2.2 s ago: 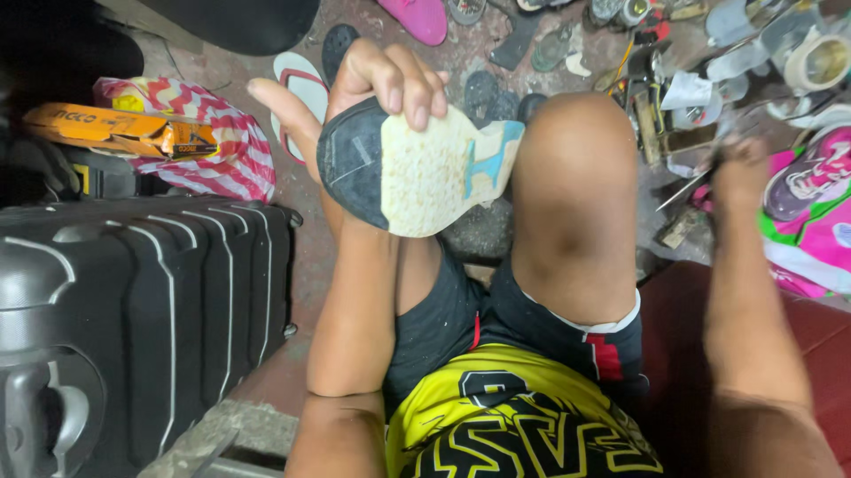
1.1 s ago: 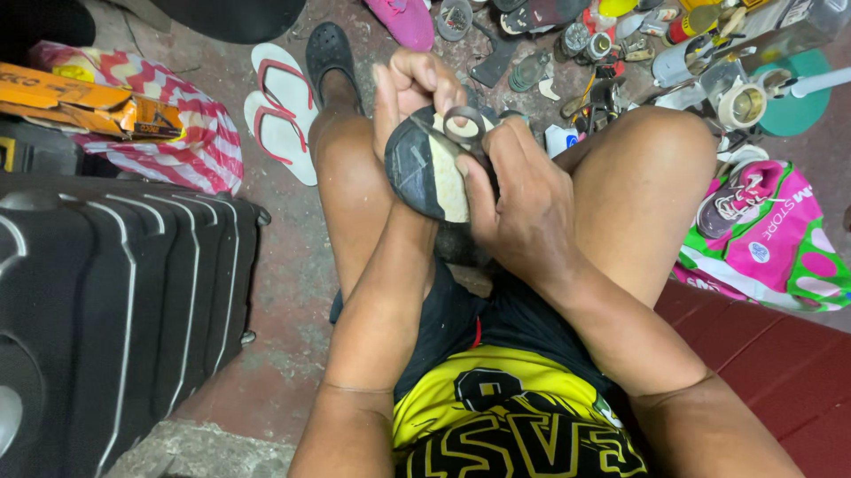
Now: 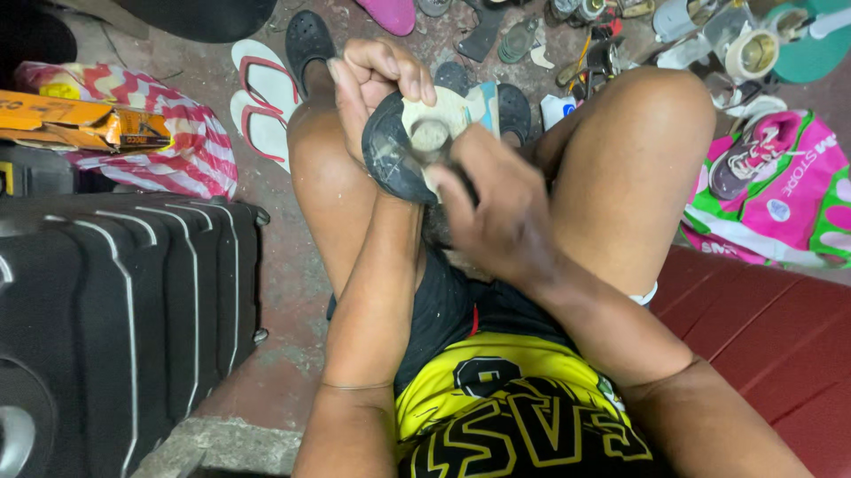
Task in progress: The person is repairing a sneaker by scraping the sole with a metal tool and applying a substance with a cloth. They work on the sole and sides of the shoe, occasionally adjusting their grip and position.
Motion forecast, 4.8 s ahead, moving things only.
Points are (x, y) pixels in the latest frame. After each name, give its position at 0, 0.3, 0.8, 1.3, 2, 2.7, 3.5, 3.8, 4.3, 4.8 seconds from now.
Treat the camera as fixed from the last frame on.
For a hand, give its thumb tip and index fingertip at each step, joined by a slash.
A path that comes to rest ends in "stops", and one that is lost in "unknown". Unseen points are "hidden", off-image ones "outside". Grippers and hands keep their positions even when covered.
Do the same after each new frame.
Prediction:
dark sneaker with cream and blue sole: (425, 139) (431, 153) (435, 155) (430, 158) (417, 156) (423, 160) (466, 227) (485, 215) (516, 169) (511, 172)
metal scissors: (436, 151) (469, 124) (473, 125) (470, 136) (455, 143) (463, 135) (645, 106) (682, 94) (628, 100) (606, 107)
left hand: (330, 67)/(388, 74) (338, 77)/(398, 85) (338, 76)/(401, 81) (331, 78)/(398, 87) (319, 80)/(383, 83) (322, 86)/(388, 90) (439, 89)/(507, 153) (446, 174)/(454, 113) (534, 82)/(547, 65) (538, 95)/(542, 78)
right hand: (442, 159)/(460, 148) (462, 144)/(486, 141) (465, 146)/(489, 148) (457, 157)/(481, 155) (444, 168)/(466, 163) (453, 151)/(479, 148) (623, 125)/(674, 122) (674, 107)/(677, 98) (613, 110)/(646, 100) (598, 121)/(631, 113)

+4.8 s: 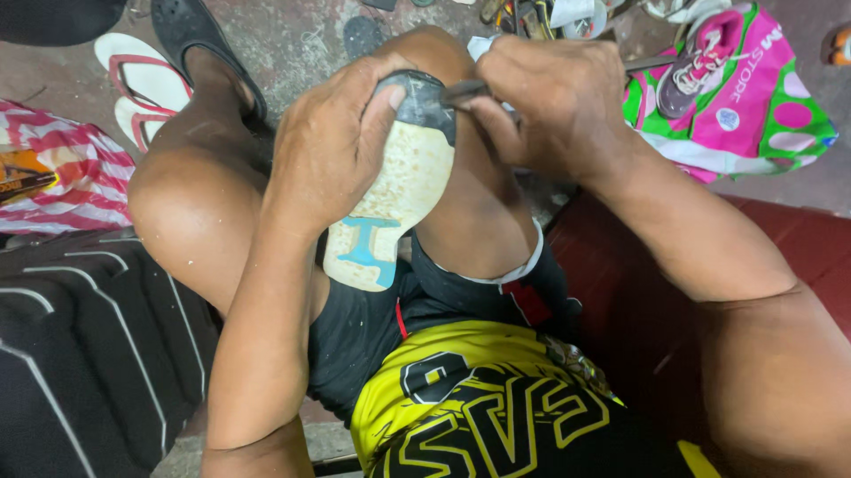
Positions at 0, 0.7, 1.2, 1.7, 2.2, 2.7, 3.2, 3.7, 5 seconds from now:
dark sneaker with cream and blue sole: (392, 183) (387, 188) (388, 193) (392, 194) (382, 194) (371, 183) (369, 191) (370, 191) (377, 192)
metal scissors: (481, 93) (481, 121) (484, 126) (471, 112) (474, 131) (488, 63) (470, 125) (466, 99) (484, 115)
left hand: (400, 94)/(403, 69) (390, 90)/(393, 65) (384, 93)/(394, 70) (385, 97)/(393, 81) (368, 102)/(368, 75) (417, 184)/(385, 90) (417, 190)/(387, 105) (417, 194)/(381, 109) (390, 151)/(350, 119)
right hand: (477, 108)/(508, 97) (469, 134)/(496, 125) (483, 125)/(509, 118) (473, 137)/(500, 129) (463, 148)/(496, 140) (484, 81)/(494, 67) (465, 130)/(492, 112) (469, 117)/(495, 108) (476, 129)/(490, 118)

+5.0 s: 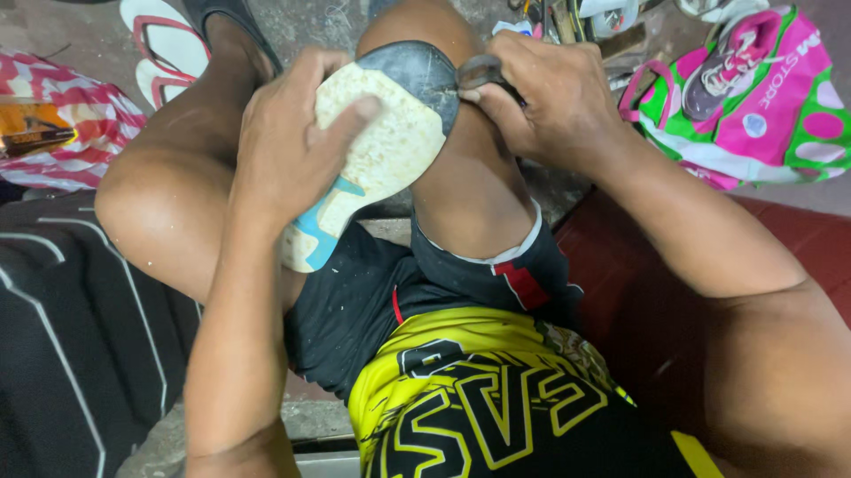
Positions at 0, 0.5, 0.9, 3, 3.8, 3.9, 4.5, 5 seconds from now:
dark sneaker with cream and blue sole: (372, 149) (352, 132) (352, 140) (328, 141) (345, 138) stops
metal scissors: (489, 77) (475, 75) (481, 81) (480, 136) (486, 115) (482, 125) (471, 132) (473, 127)
left hand: (387, 105)/(348, 70) (391, 41)/(376, 52) (392, 58)/(377, 57) (378, 53)/(372, 46) (373, 54)/(361, 62) (372, 58)/(367, 60) (362, 58)/(361, 62) (364, 61)/(362, 59)
right hand: (480, 92)/(495, 80) (470, 83)/(502, 71) (471, 97)/(510, 85) (468, 134)/(492, 132) (470, 131)/(497, 121) (469, 134)/(500, 126) (450, 144)/(481, 131) (467, 145)/(485, 125)

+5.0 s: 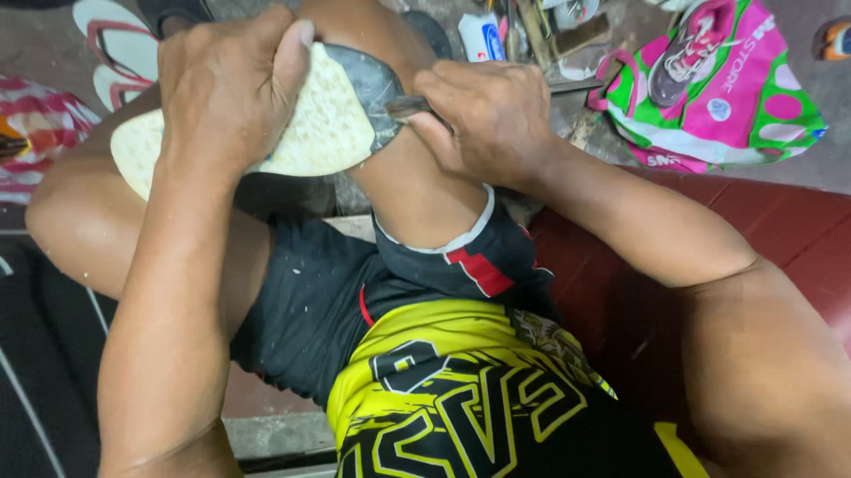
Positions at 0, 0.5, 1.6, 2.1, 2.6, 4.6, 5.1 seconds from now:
dark sneaker with cream and blue sole: (283, 125) (278, 128) (272, 136) (268, 138) (263, 137) hidden (279, 138)
metal scissors: (419, 108) (419, 132) (387, 58) (390, 64) (409, 67) (407, 109) (411, 95)
left hand: (291, 38)/(293, 39) (286, 35)/(289, 47) (315, 45)/(303, 64) stops
right hand: (414, 127)/(431, 104) (416, 148)/(434, 126) (393, 74)/(417, 50) (393, 73)/(413, 55) (413, 74)/(429, 52) (410, 115)/(433, 104) (412, 122)/(430, 112)

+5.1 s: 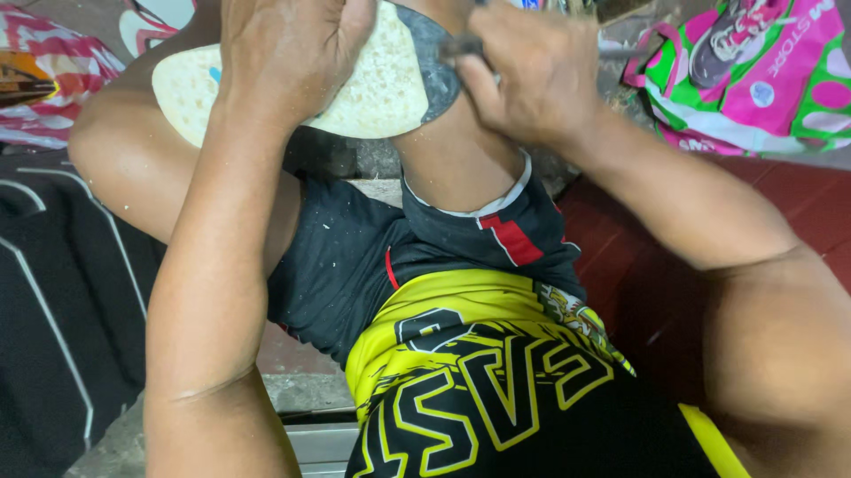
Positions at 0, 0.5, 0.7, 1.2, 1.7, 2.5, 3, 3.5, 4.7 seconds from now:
dark sneaker with cream and blue sole: (326, 86) (319, 83) (320, 84) (312, 85) (328, 108) (346, 41) (332, 30) (309, 33) outside
metal scissors: (468, 46) (446, 105) outside (500, 27) hidden hidden hidden hidden (574, 113)
left hand: outside/(349, 13) outside (364, 7)/outside (456, 90)/outside (423, 135)/(403, 14) (394, 2)/outside outside outside (485, 5)/outside
right hand: (464, 77)/(487, 66) (450, 96)/(470, 83) (485, 19)/(497, 16) (503, 25)/(519, 11) (529, 38)/(548, 33) (523, 67)/(545, 60) unknown

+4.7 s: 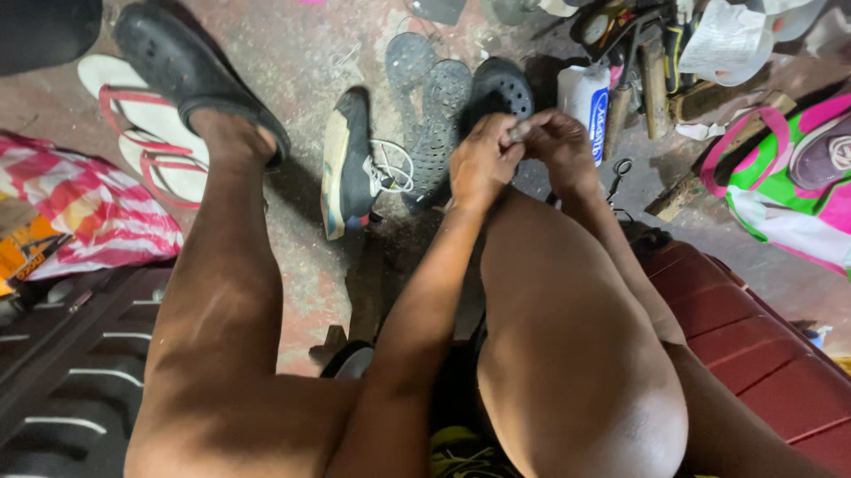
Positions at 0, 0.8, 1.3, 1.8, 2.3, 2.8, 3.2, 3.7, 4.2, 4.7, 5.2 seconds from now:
dark sneaker with cream and blue sole: (348, 162) (348, 162) (348, 162) (348, 162) (348, 162) (348, 162) (348, 162) (348, 162) (348, 162) (365, 163) (373, 197)
small wad of cloth: (519, 130) (510, 121) (548, 114) (570, 56) (533, 21) (512, 36) (511, 34) (552, 45) (547, 106) (594, 137) (682, 162)
clear glass bottle with green label: (513, 9) (513, 9) (506, 27) (500, 45) (493, 62) (480, 81) (480, 78) (517, 12) (519, 12) (519, 12) hidden
left hand: (520, 143)/(515, 119) (507, 132)/(498, 125) (483, 41)/(464, 5) unknown
right hand: (517, 113)/(516, 117) (509, 112)/(504, 102) (549, 112)/(547, 101) (572, 64)/(579, 55) (542, 26)/(546, 18) (519, 18)/(511, 27) (521, 25)/(517, 33) (565, 44)/(556, 46) (557, 102)/(551, 102) (603, 135)/(598, 133) (699, 171)/(692, 164)

